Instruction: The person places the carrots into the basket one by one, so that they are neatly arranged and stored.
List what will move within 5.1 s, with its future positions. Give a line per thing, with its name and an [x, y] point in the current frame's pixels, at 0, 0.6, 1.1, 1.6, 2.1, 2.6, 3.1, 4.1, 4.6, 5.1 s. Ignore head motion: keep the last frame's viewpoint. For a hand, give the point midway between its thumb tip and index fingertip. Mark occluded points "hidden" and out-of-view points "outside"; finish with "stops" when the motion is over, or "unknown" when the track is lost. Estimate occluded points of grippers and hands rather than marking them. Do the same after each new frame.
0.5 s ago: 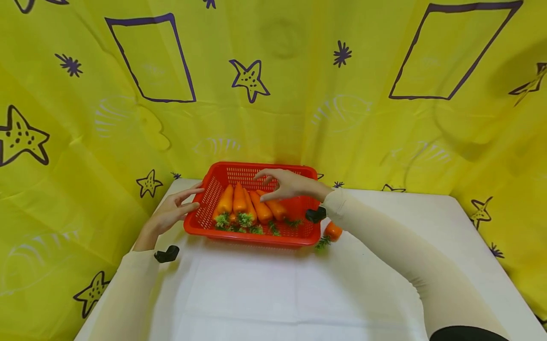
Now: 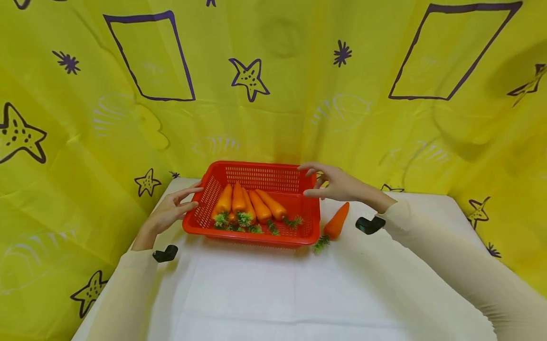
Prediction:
orange toy carrot with green leaves: [337, 222] [337, 222] [337, 222] [337, 222] [337, 222] [337, 222] [340, 221] [347, 218] [358, 206] [364, 192]
right hand: [305, 183] [365, 194] [368, 201] [356, 204] [342, 211] [337, 215] [340, 216] [343, 213] [356, 203] [362, 188]

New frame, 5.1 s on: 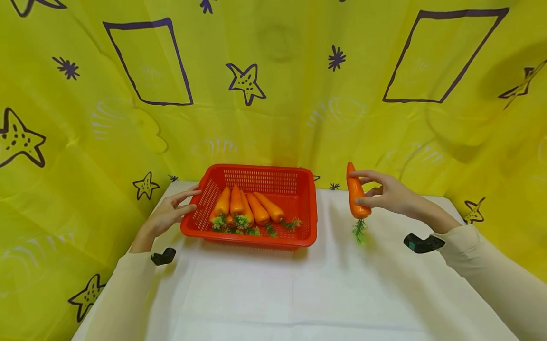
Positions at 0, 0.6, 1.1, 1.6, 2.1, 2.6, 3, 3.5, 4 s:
orange toy carrot with green leaves: [356, 193] [347, 189] [309, 182] [281, 187] [263, 196] [256, 202] stops
right hand: [358, 190] [347, 184] [309, 180] [279, 183] [259, 192] [250, 197] [247, 200] [247, 200] [248, 193]

